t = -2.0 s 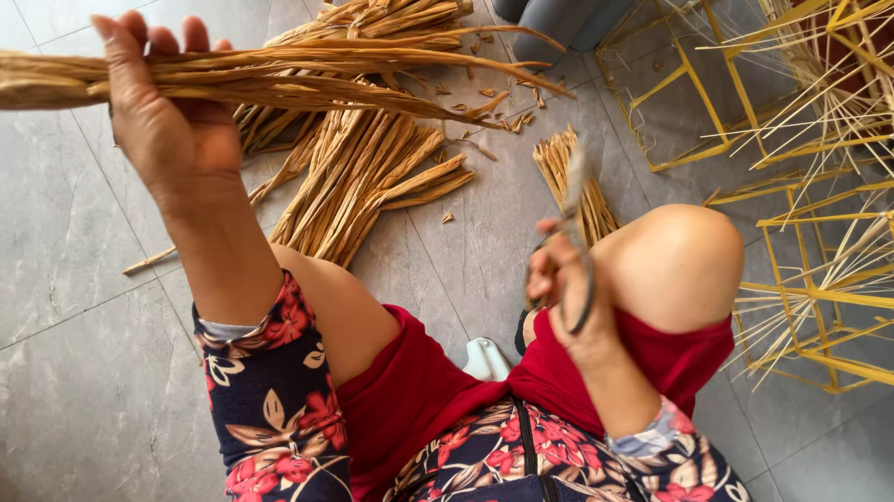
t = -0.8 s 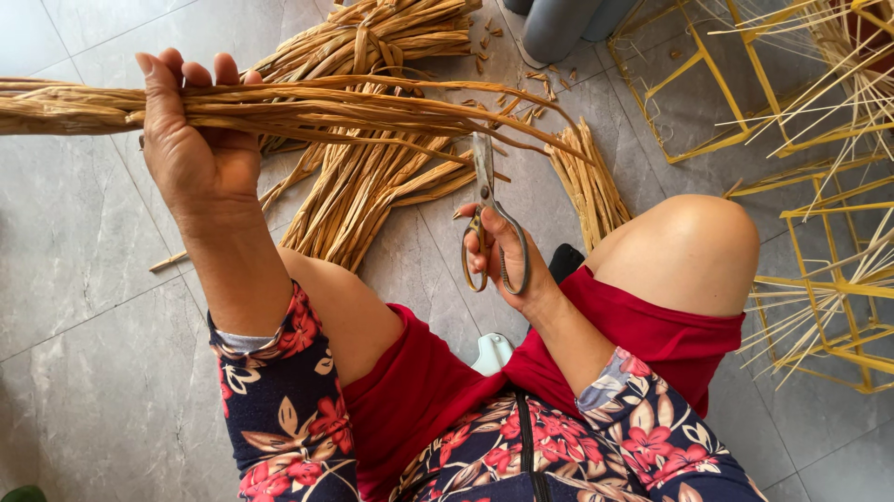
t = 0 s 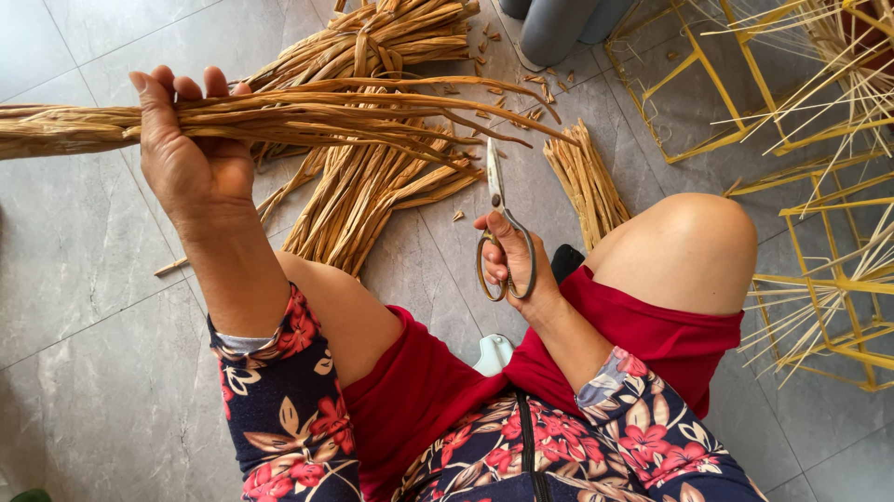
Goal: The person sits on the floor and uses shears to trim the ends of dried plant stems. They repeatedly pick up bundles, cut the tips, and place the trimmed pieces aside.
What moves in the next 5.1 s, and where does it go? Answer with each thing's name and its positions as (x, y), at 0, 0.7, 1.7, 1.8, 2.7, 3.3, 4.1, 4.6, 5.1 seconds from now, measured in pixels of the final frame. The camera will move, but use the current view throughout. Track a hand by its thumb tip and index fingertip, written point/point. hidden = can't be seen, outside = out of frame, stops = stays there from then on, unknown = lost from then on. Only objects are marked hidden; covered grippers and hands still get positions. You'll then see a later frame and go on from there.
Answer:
metal shears: (500, 223) (510, 222) (599, 189) (600, 154) (594, 168) (593, 173) (689, 200) (757, 159) (615, 72)
bundle of long dried stems: (217, 119) (203, 116) (181, 131) (197, 115) outside (589, 183) hidden hidden hidden
handful of dried stems: hidden hidden hidden hidden hidden hidden (402, 201) (408, 146) (457, 107)
left hand: (129, 81)/(164, 81) (106, 87)/(131, 76) (134, 90)/(161, 84) (232, 74)/(246, 68) (412, 107)/(404, 70) (364, 148)/(359, 131) (411, 183)/(406, 173) (429, 147)/(412, 130) (458, 146)/(484, 126)
right hand: (499, 217)/(481, 229) (507, 221)/(490, 224) (558, 194)/(570, 176) (537, 196)/(570, 148) (867, 251)/(853, 235) (577, 172)/(600, 146) (679, 228)/(692, 197) (735, 170)/(744, 133) (587, 82)/(591, 30)

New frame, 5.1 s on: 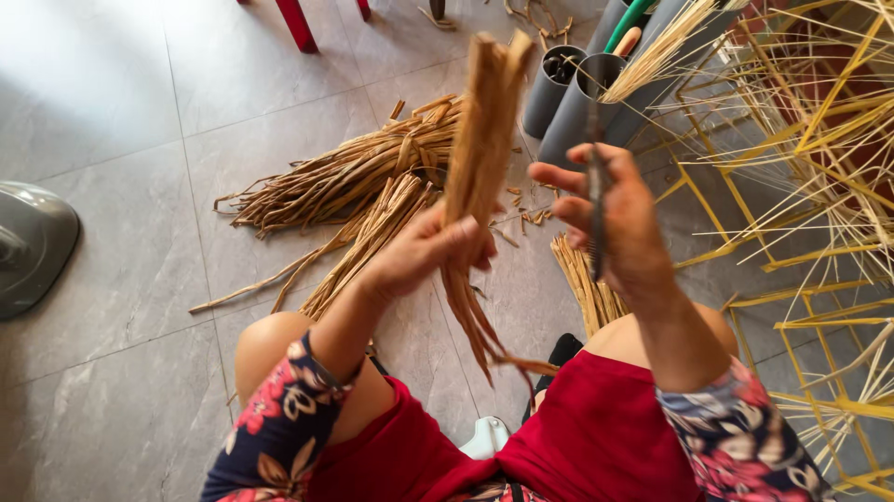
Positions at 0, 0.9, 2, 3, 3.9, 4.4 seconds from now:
metal shears: (596, 181) (547, 186) (555, 176) (513, 230) (503, 230) (524, 211)
handful of dried stems: (472, 195) (481, 228) (480, 232) (453, 223) stops
left hand: (469, 224)/(493, 212) (496, 230)/(512, 220) (505, 235)/(505, 227) (466, 212)/(468, 203) (471, 210)/(475, 201) (473, 214)/(480, 208)
right hand: (573, 186)/(580, 150) (522, 207)/(533, 173) (518, 209)/(545, 177) (486, 267)/(513, 205) (477, 263)/(499, 214) (497, 241)/(508, 203)

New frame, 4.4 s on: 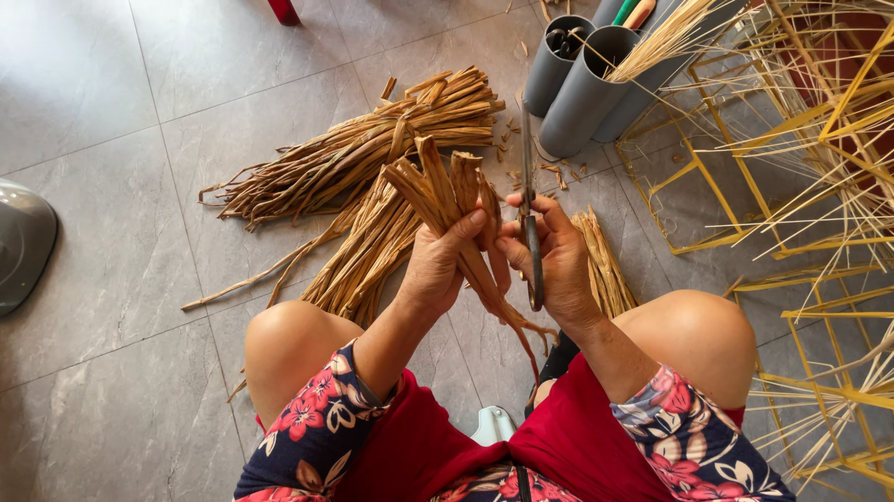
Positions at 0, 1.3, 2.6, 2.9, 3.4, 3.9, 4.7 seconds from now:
metal shears: (529, 209) (587, 190) (505, 232) (501, 232) (504, 238) (527, 211) (578, 187)
handful of dried stems: (458, 223) (472, 235) (450, 225) (448, 225) (447, 228) (465, 236) (487, 253)
left hand: (475, 213)/(482, 206) (504, 240)/(473, 181) (466, 210)/(468, 203) (464, 207)/(466, 202) (463, 209)/(465, 203) (487, 225)/(491, 217) (504, 247)/(512, 238)
right hand: (501, 241)/(512, 200) (539, 220)/(566, 178) (479, 274)/(508, 212) (469, 274)/(505, 217) (478, 268)/(499, 224) (500, 247)/(513, 208) (539, 223)/(550, 185)

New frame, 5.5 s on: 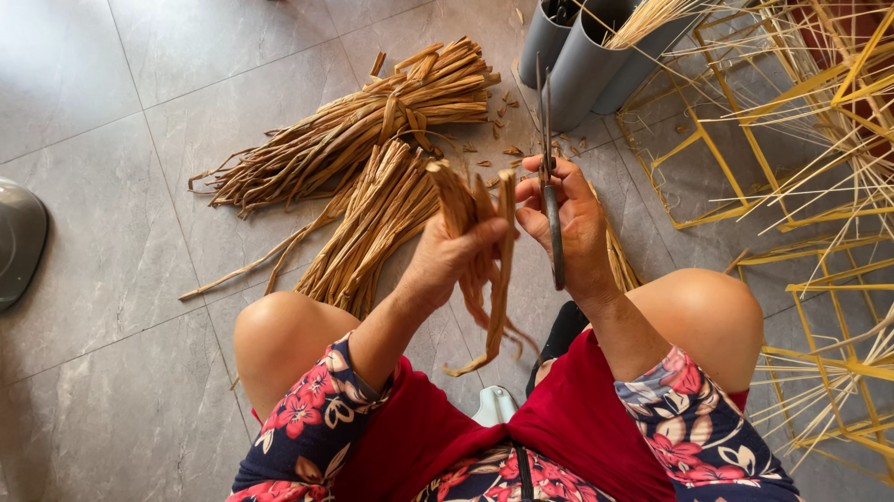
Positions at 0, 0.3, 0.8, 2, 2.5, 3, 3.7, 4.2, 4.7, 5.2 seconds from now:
metal shears: (549, 174) (504, 208) (498, 214) (525, 199) (557, 171) (547, 172) (513, 213) (499, 215) (514, 212) (531, 184)
handful of dried stems: (472, 234) (450, 213) (446, 214) (468, 227) (489, 236) (483, 223) (450, 213) (444, 211) (453, 212) (464, 212)
left hand: (499, 223)/(506, 219) (467, 195)/(470, 191) (464, 194)/(467, 191) (488, 209)/(499, 199) (514, 233)/(518, 201) (512, 233)/(508, 216) (470, 196)/(469, 183) (465, 192)/(465, 184) (473, 197)/(476, 193) (486, 196)/(495, 201)
right hand: (517, 212)/(528, 165) (486, 252)/(506, 192) (472, 251)/(495, 200) (496, 225)/(507, 190) (519, 206)/(529, 171) (512, 211)/(526, 170) (488, 249)/(511, 189) (473, 255)/(501, 194) (488, 240)/(504, 203) (501, 215)/(520, 178)

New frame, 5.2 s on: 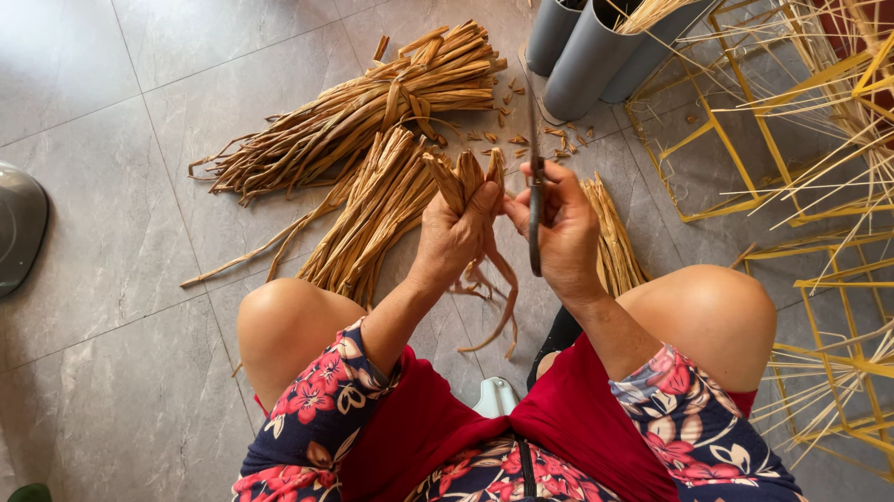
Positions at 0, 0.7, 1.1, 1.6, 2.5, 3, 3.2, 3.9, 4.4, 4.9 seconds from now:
metal shears: (536, 174) (564, 161) (572, 158) (520, 198) (525, 181) (498, 186) (493, 192) (535, 161) (515, 197) (496, 277)
handful of dried stems: (468, 202) (496, 237) (476, 226) (466, 216) (436, 195) (464, 190) (467, 198) (494, 236) (442, 196) (417, 188)
left hand: (491, 186)/(499, 191) (517, 222)/(531, 194) (504, 211)/(502, 196) (479, 192)/(485, 184) (435, 157)/(444, 151) (461, 175)/(468, 149) (474, 163)/(486, 163) (519, 219)/(528, 214) (460, 159)/(459, 161) (420, 134)/(421, 140)
right hand: (505, 206)/(525, 168) (529, 200)/(536, 162) (536, 205)/(538, 165) (496, 236)/(520, 178) (493, 224)/(510, 180) (464, 232)/(476, 200) (476, 237)/(478, 209) (506, 193)/(523, 162) (495, 207)/(506, 204) (481, 205)/(486, 206)

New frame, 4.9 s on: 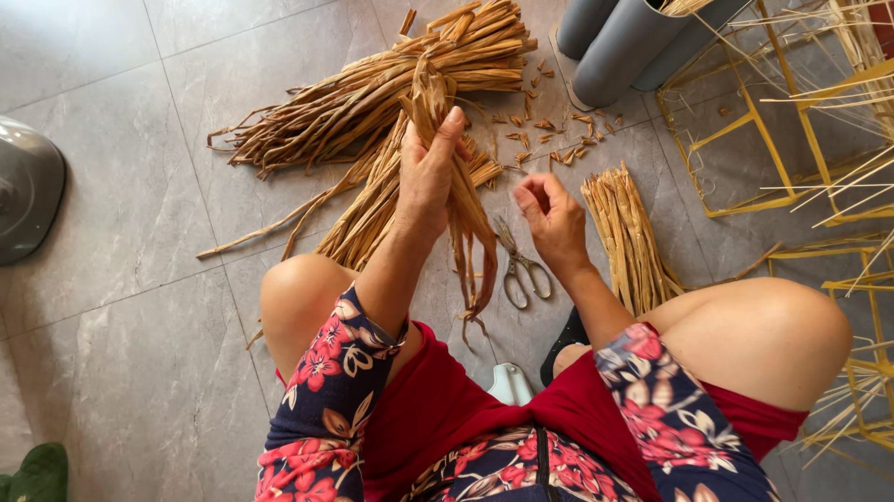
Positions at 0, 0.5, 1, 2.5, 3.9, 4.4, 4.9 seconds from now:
handful of dried stems: (447, 167) (469, 191) (470, 204) (400, 172) (463, 205) (395, 185) (455, 185)
single dried stem: hidden (535, 187) (543, 193) (557, 174) (536, 198) (568, 159) (497, 183)
left hand: (455, 111)/(453, 118) (508, 183)/(505, 150) (514, 185)/(515, 184) (437, 127)/(431, 121) (477, 211)/(504, 180) (413, 136)/(434, 125) (468, 139)/(490, 150)
right hand: (509, 189)/(514, 190) (540, 198)/(541, 179) (550, 200)/(547, 198) (563, 198)/(559, 202) (545, 206)/(545, 225) (578, 190)/(563, 216) (522, 212)/(527, 172)

